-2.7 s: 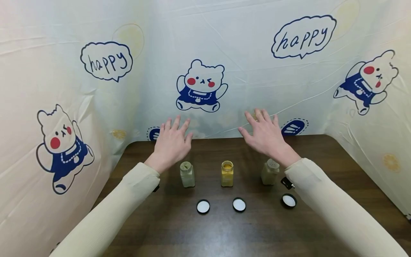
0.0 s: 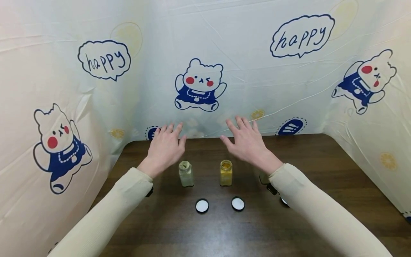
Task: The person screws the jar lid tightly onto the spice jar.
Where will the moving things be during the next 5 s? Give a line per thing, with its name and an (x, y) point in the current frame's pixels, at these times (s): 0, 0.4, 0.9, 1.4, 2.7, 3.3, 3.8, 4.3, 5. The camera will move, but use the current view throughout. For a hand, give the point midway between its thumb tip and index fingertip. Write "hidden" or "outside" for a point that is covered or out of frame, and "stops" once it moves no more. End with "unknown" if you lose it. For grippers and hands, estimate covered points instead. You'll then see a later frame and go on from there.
left hand: (178, 130) (176, 130) (175, 132) (173, 134) (172, 140) (171, 144) (172, 151) (173, 160) (174, 172)
right hand: (218, 128) (215, 130) (211, 134) (208, 137) (204, 145) (201, 149) (199, 154) (198, 157) (197, 165)

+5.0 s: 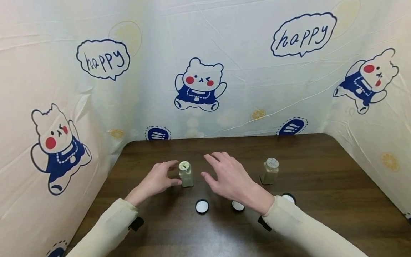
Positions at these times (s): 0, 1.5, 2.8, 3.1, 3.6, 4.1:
left hand: (174, 172) (178, 180) (180, 181) stops
right hand: (197, 165) (195, 189) (193, 204) stops

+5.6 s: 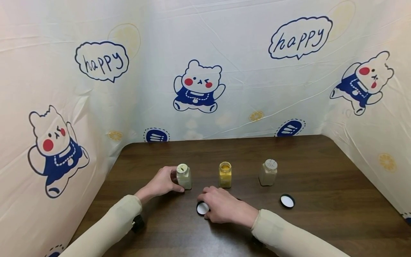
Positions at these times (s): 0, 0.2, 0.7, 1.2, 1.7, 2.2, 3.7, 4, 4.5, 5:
black jar lid with white liner: (202, 208) (203, 208) (204, 206) (204, 199) (201, 193) (197, 188) (194, 176) (194, 176) (193, 174) (191, 171)
right hand: (197, 212) (197, 212) (197, 208) (196, 200) (194, 194) (189, 189) (185, 177) (185, 176) (184, 175) (182, 171)

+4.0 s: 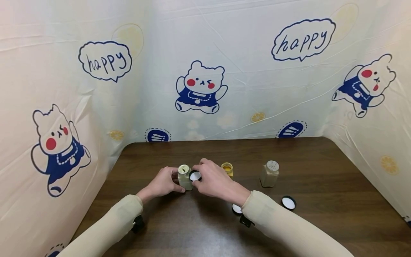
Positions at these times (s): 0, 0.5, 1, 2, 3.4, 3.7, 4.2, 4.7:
black jar lid with white liner: (195, 176) (194, 175) (193, 172) (188, 168) (183, 170) stops
right hand: (186, 176) (186, 175) (184, 171) (178, 167) stops

